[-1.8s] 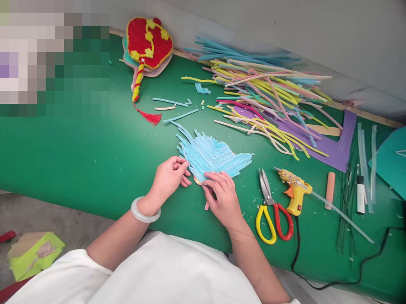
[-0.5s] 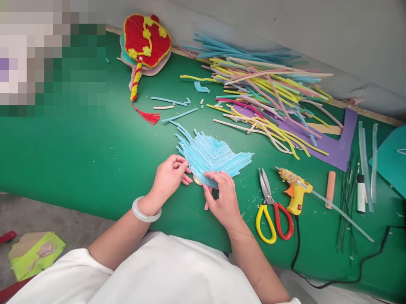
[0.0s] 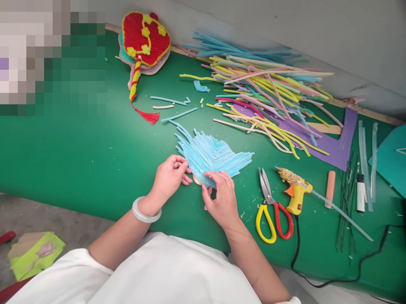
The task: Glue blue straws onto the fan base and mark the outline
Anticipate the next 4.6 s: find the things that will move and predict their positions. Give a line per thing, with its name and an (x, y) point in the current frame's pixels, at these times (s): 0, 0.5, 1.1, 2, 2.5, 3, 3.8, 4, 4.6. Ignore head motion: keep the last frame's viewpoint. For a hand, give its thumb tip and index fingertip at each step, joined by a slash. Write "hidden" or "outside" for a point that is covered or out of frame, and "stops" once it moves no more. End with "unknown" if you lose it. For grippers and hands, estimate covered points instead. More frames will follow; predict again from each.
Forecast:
left hand: (189, 161)/(186, 164) (189, 162)/(186, 164) (195, 169)/(189, 171) (195, 168)/(189, 169) (194, 167)/(188, 169) (182, 179)/(183, 174) (175, 160)/(174, 156) (178, 156)/(180, 155) (169, 175)/(167, 167)
right hand: (205, 185)/(205, 174) (206, 185)/(205, 174) (206, 185)/(205, 175) (206, 185)/(205, 175) (207, 186)/(208, 177) (232, 192)/(238, 184) (244, 174)/(247, 168) (241, 170)/(241, 169) (228, 168)/(233, 171)

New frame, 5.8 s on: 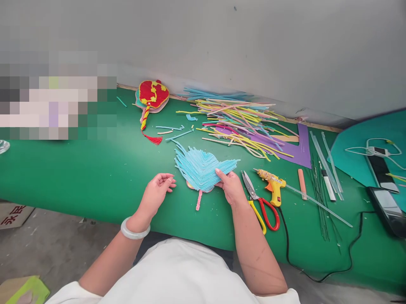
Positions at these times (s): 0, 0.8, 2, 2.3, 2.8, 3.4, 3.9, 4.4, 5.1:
left hand: (174, 177)/(173, 177) (171, 141)/(172, 143) (169, 165)/(172, 164) (173, 165)/(174, 162) (181, 164)/(178, 159) (182, 166)/(178, 157) (182, 166)/(180, 157) (184, 167)/(181, 157) (185, 168)/(182, 158)

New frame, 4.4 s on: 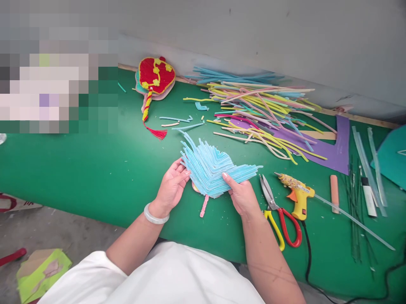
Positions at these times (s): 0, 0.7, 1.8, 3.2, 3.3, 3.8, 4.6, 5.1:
left hand: (192, 171)/(188, 157) (193, 172)/(189, 158) (195, 173)/(194, 163) (200, 174)/(201, 174) (200, 173)/(201, 174) (196, 172)/(196, 169) (185, 175)/(180, 164) (205, 208)/(200, 206)

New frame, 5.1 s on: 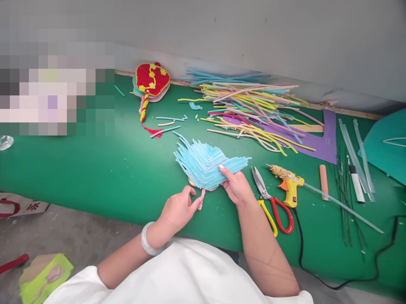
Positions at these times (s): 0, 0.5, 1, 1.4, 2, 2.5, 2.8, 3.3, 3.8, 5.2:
left hand: (200, 199)/(196, 198) (197, 189)/(195, 184) (194, 188)/(194, 183) (194, 187)/(194, 182) (195, 187)/(195, 182) (196, 189)/(194, 187) (203, 202)/(201, 202) (203, 202)/(200, 201) (200, 206)/(198, 208) (200, 205)/(199, 207)
right hand: (219, 165)/(218, 162) (219, 166)/(218, 162) (219, 165)/(218, 162) (219, 165)/(218, 162) (220, 165)/(219, 162) (224, 163)/(222, 160) (225, 163)/(224, 162) (227, 180)/(228, 177) (212, 196)/(213, 187) (220, 197)/(216, 195)

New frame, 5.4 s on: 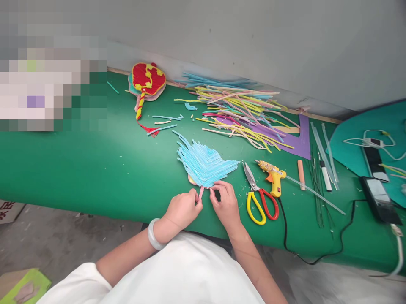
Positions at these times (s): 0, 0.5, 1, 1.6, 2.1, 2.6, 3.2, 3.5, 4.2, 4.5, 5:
left hand: (197, 199)/(196, 202) (197, 200)/(196, 202) (199, 202)/(197, 205) (198, 187)/(205, 171) (184, 176)/(183, 159) (172, 160)/(173, 157) (183, 159)/(180, 152) (188, 163)/(189, 161) (197, 174)/(197, 172) (195, 174)/(195, 174) (194, 173)/(195, 170)
right hand: (213, 191)/(211, 189) (207, 188)/(206, 177) (206, 191)/(205, 179) (202, 195)/(209, 171) (229, 186)/(235, 169) (245, 172)/(237, 171) (223, 169)/(223, 165) (217, 170)/(214, 163) (216, 168)/(215, 162) (222, 168)/(220, 162) (215, 178)/(213, 167)

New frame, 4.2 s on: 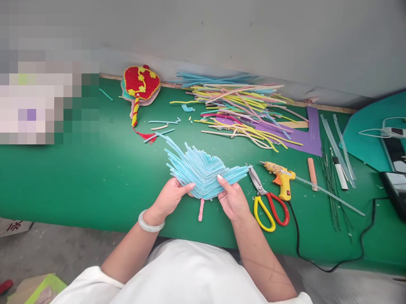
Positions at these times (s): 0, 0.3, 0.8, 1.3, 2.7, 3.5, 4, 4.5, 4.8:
left hand: (198, 184)/(198, 180) (196, 184)/(196, 182) (195, 183)/(195, 178) (196, 185)/(197, 176) (195, 187)/(196, 181) (193, 186)/(193, 180) (189, 188)/(189, 191) stops
right hand: (218, 175)/(217, 168) (225, 176)/(222, 168) (217, 187)/(215, 174) (211, 187)/(211, 169) (201, 191)/(204, 167) (200, 188)/(210, 163) (201, 187)/(207, 167) (203, 187)/(212, 166) (204, 186)/(208, 168)

